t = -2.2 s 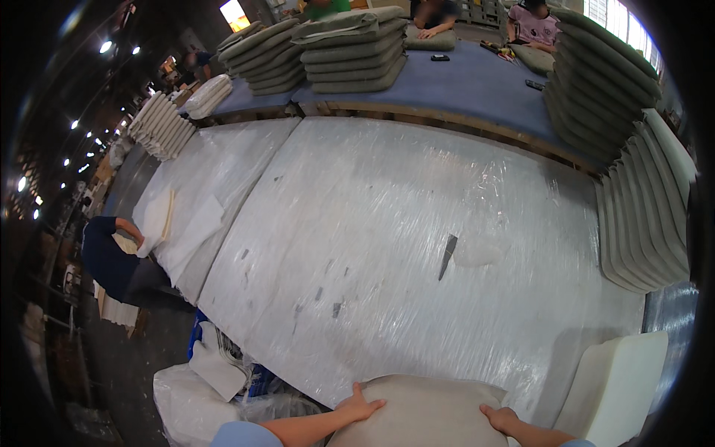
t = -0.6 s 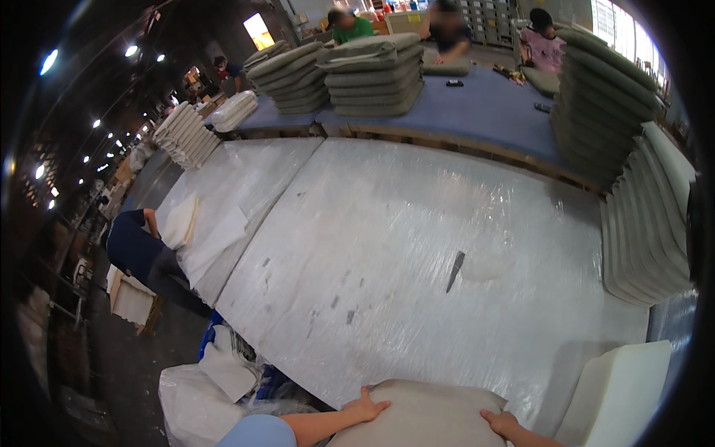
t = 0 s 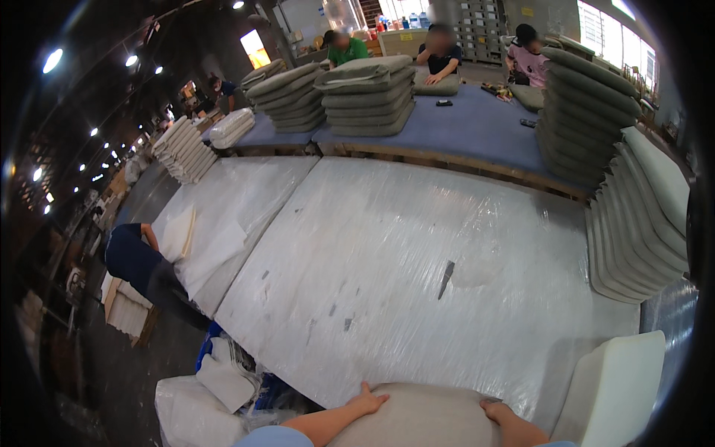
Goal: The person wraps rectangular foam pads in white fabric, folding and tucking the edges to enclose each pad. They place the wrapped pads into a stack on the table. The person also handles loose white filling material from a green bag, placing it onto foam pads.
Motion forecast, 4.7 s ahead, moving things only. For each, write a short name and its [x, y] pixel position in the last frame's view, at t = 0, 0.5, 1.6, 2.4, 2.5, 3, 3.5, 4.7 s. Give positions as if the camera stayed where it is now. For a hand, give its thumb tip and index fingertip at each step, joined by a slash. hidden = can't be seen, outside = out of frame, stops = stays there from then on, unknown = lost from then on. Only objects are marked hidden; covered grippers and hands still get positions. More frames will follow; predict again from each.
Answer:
light grey fabric-covered foam cushion: [427, 419] [425, 417] [423, 416] [423, 417] [423, 416] [423, 420] [422, 424] [423, 434]
left hand: [392, 393]/[364, 380] [389, 386]/[371, 369] [390, 397]/[362, 394] [388, 394]/[368, 401] [386, 394]/[367, 401] [388, 393]/[370, 399] [383, 388]/[368, 393] [384, 385]/[368, 387]

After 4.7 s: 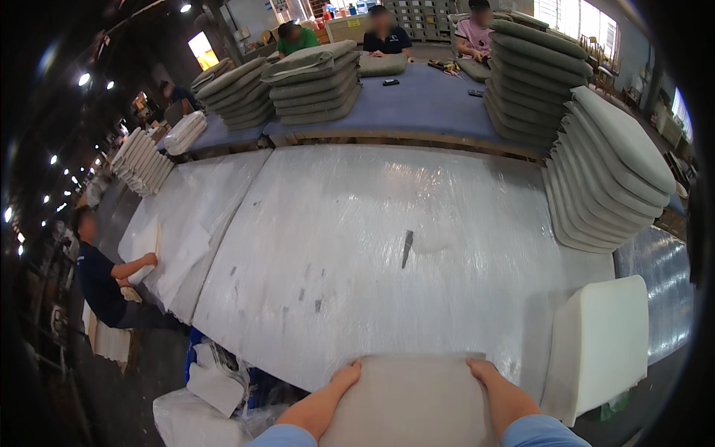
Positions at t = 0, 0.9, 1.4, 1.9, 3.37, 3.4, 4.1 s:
light grey fabric-covered foam cushion: [413, 405] [416, 398] [419, 396] [418, 407] [464, 372] [466, 370] [467, 361]
left hand: [363, 361]/[349, 367] [374, 379]/[340, 371] [366, 370]/[338, 360] [345, 404]/[354, 406] [490, 300]/[465, 263] [489, 296]/[464, 261] [477, 262]/[481, 255]
right hand: [464, 363]/[475, 369] [462, 379]/[487, 388] [465, 365]/[480, 376] [473, 386]/[483, 390] [500, 292]/[513, 267] [501, 289]/[512, 265] [502, 275]/[496, 261]

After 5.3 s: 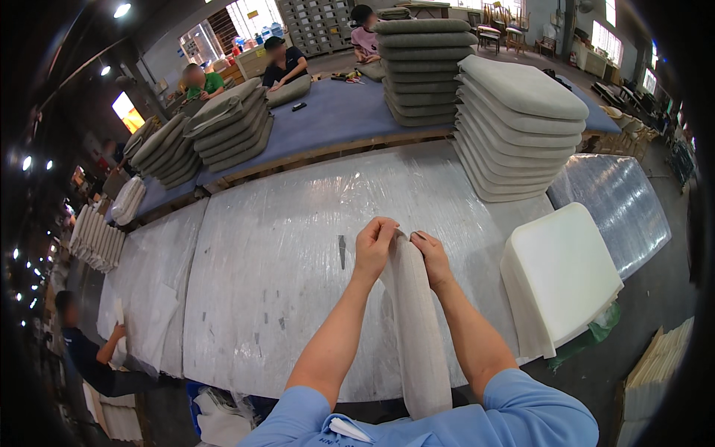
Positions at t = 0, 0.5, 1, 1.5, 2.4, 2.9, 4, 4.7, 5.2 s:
light grey fabric-covered foam cushion: [417, 324] [421, 328] [419, 320] [416, 328] [401, 334] [375, 317] [394, 394] [409, 404] [407, 403]
left hand: [391, 222]/[398, 226] [401, 194]/[403, 210] [393, 211]/[415, 229] [407, 228]/[414, 251] [371, 235]/[379, 246] [281, 294]/[299, 290] [348, 427]/[328, 410] [360, 395]/[333, 389] [356, 368]/[347, 354]
right hand: [413, 234]/[409, 245] [417, 237]/[417, 250] [428, 223]/[426, 227] [393, 211]/[407, 225] [355, 211]/[362, 226] [477, 274]/[462, 287] [463, 381]/[470, 359] [445, 360]/[468, 340] [420, 337]/[419, 328]

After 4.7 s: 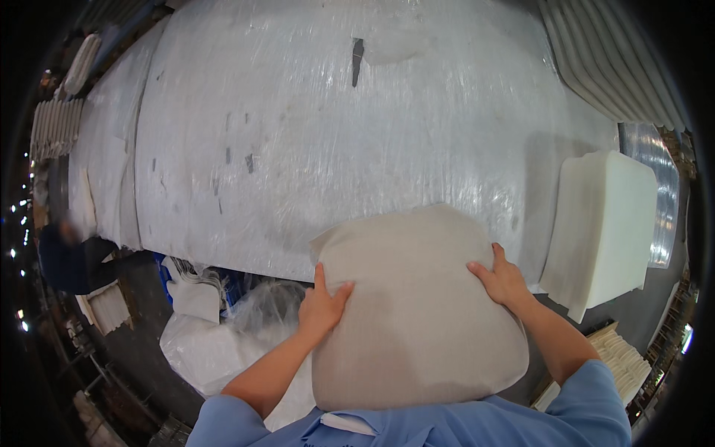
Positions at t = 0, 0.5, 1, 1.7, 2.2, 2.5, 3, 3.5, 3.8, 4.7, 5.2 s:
light grey fabric-covered foam cushion: [413, 313] [407, 302] [404, 304] [403, 296] stops
left hand: [351, 285]/[315, 265] [349, 239]/[340, 216] [343, 227]/[344, 221] [354, 215]/[350, 215] [346, 220]/[338, 226] [342, 218]/[336, 227] stops
right hand: [472, 266]/[500, 244] [444, 216]/[446, 203] [447, 205]/[452, 209] [446, 190]/[450, 199] [445, 189]/[450, 198] [441, 190]/[446, 199] [441, 196]/[447, 202] [444, 184]/[446, 192] stops

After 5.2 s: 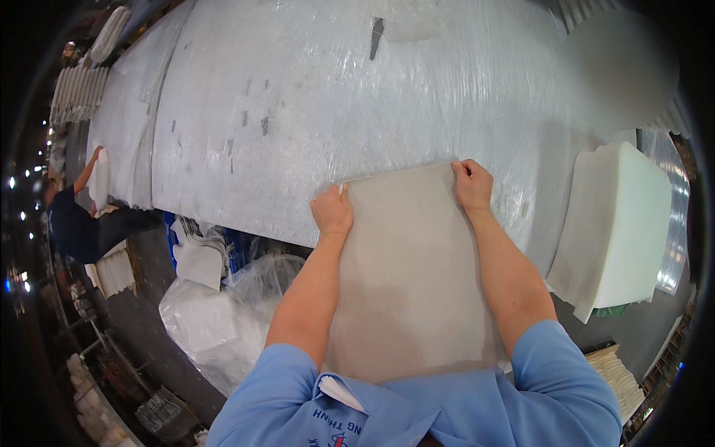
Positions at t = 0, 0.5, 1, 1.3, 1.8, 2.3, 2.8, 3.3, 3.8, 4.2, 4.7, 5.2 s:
light grey fabric-covered foam cushion: [408, 274] [412, 272] [413, 273] [413, 275] [417, 293] [417, 284] [422, 274] [427, 274] [399, 272] [407, 244] [403, 249] [522, 257]
left hand: [345, 184]/[340, 197] [346, 184]/[341, 196] [347, 184]/[342, 195] [349, 186]/[343, 194] [334, 320]/[308, 283] [347, 258]/[306, 240] [314, 238]/[310, 226] [244, 282]/[261, 248] [226, 253]/[275, 235] [231, 242]/[272, 225] [235, 266]/[261, 244] [363, 269]/[386, 247]
right hand: [455, 160]/[459, 168] [456, 161]/[459, 167] [457, 160]/[461, 166] [454, 164]/[457, 169] [526, 298]/[531, 267] [470, 229]/[499, 229] [515, 212]/[498, 214] [579, 238]/[552, 224] [575, 241]/[553, 230] [589, 210]/[553, 200] [549, 209]/[527, 207] [603, 314]/[579, 301]

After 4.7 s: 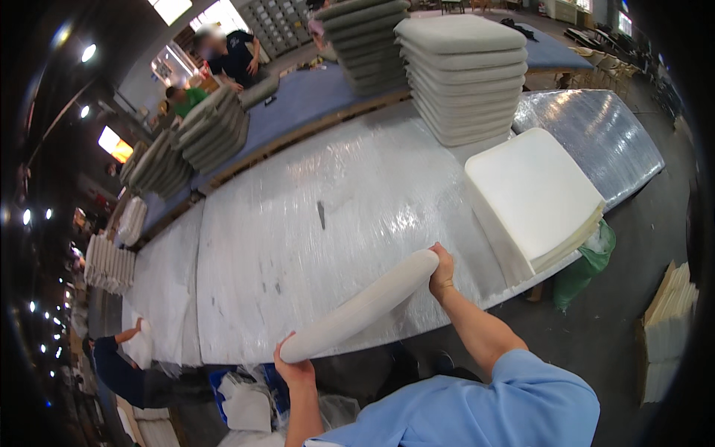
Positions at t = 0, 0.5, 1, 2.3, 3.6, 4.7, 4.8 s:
light grey fabric-covered foam cushion: [361, 306] [394, 264] [399, 250] [405, 251] [397, 255] stops
left hand: [276, 346]/[289, 332] [344, 324]/[358, 315] [411, 345]/[379, 313] [395, 282]/[399, 255] [386, 168]/[390, 170] stops
right hand: [436, 242]/[423, 251] [390, 239]/[392, 248] [386, 263]/[384, 264] [409, 151]/[417, 169] [407, 140]/[416, 165] [403, 146]/[403, 161] [407, 146]/[403, 161]

